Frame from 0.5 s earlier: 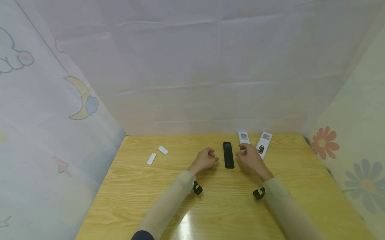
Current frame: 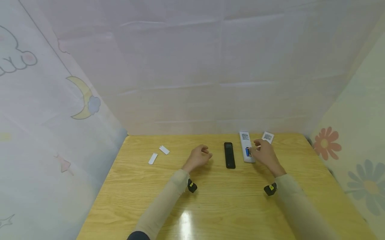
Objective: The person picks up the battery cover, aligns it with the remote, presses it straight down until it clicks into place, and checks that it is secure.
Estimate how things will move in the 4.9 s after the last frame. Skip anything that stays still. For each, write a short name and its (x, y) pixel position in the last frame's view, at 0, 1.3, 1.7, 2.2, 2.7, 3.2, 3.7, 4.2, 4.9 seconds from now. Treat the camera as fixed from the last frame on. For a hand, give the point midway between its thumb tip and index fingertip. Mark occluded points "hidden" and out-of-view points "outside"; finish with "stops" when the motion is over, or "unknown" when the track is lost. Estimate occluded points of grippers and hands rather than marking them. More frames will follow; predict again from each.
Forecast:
left hand: (214, 152) (200, 148) (191, 145) (178, 145) (169, 145) (161, 146) (159, 150) (160, 154) (159, 154)
right hand: (257, 146) (269, 143) (269, 143) (270, 144) (269, 144) (269, 144) (270, 145) stops

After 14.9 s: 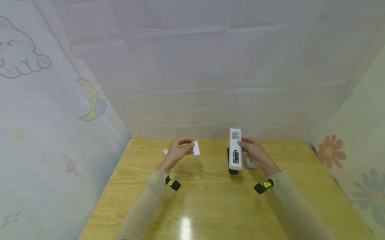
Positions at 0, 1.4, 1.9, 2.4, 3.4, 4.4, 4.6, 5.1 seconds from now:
white remote with dark green batteries: (235, 149) (230, 151) (230, 151) (229, 150) (227, 149) stops
white battery cover: (196, 148) (201, 149) (205, 150) (209, 151) (213, 151) (221, 153) stops
left hand: (198, 144) (204, 144) (208, 145) (212, 147) (215, 146) (223, 148) stops
right hand: (243, 140) (237, 142) (237, 142) (236, 141) (234, 140) stops

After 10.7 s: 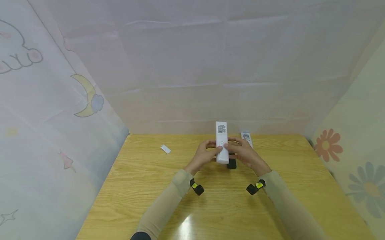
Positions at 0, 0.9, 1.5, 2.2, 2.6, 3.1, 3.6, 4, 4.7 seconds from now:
white remote with dark green batteries: (222, 143) (223, 144) (223, 144) (221, 144) (219, 143) (216, 142) (215, 144) (214, 146) (212, 150)
white battery cover: (223, 151) (224, 153) (223, 153) (221, 154) (220, 151) (217, 151) (216, 152) (214, 154) (212, 159)
left hand: (224, 145) (226, 147) (225, 147) (224, 147) (222, 146) (219, 144) (217, 146) (216, 148) (214, 153)
right hand: (230, 142) (232, 139) (231, 139) (229, 139) (228, 139) (225, 140) (224, 143) (222, 145) (220, 150)

